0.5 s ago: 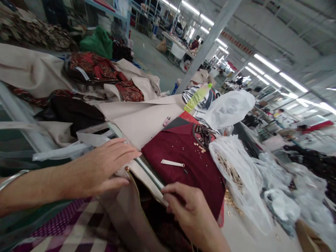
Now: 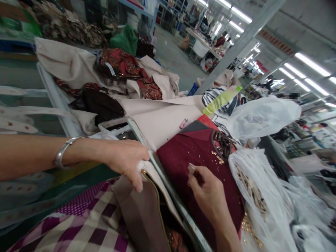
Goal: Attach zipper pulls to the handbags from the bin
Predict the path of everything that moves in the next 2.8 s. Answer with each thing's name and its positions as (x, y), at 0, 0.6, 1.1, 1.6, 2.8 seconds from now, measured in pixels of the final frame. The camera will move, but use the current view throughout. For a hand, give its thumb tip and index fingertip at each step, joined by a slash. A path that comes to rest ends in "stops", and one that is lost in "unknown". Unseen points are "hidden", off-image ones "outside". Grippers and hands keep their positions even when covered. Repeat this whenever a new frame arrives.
beige zippered handbag: (147, 213) (128, 239) (128, 247) (145, 236) (172, 225)
beige zipper pull strip: (192, 169) (160, 193) (160, 210) (175, 228) (194, 185)
left hand: (140, 190)/(136, 170) (138, 184)/(132, 185) (134, 193)/(131, 190) (144, 189)/(133, 178) (184, 182)/(196, 175)
right hand: (190, 174)/(187, 172) (165, 188)/(169, 183) (161, 200)/(165, 196) (184, 232)/(178, 230) (196, 192)/(190, 190)

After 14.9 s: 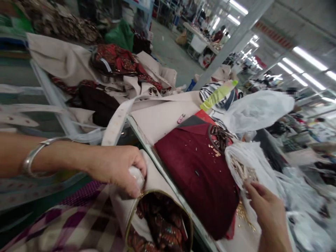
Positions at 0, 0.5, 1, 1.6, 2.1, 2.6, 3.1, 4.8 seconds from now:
beige zippered handbag: (150, 206) (138, 239) (130, 217) (130, 221) (119, 222) (115, 234) (116, 234) (140, 188)
beige zipper pull strip: hidden outside (153, 213) (191, 203) (181, 235) (169, 229) hidden (179, 202)
left hand: (135, 207)/(130, 192) (135, 215)/(139, 203) (122, 188)/(123, 191) (121, 190)/(113, 192) (124, 196)/(118, 194) (132, 206)/(118, 202) (132, 201)/(119, 203) (140, 144)/(131, 143)

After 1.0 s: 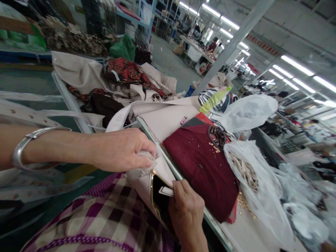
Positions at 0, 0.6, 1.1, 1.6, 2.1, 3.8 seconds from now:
beige zippered handbag: (153, 189) (156, 187) (150, 185) (149, 191) (149, 193) (157, 172)
beige zipper pull strip: (167, 192) (199, 177) (194, 191) (185, 188) hidden (187, 184)
left hand: (151, 163)/(149, 167) (147, 166)/(142, 168) (152, 169)/(147, 168) (157, 176)/(148, 172) (156, 174)/(148, 174) (155, 137)/(147, 137)
right hand: (178, 190)/(169, 191) (197, 167)/(180, 167) (177, 178)/(171, 176) (167, 175)/(164, 176) unknown

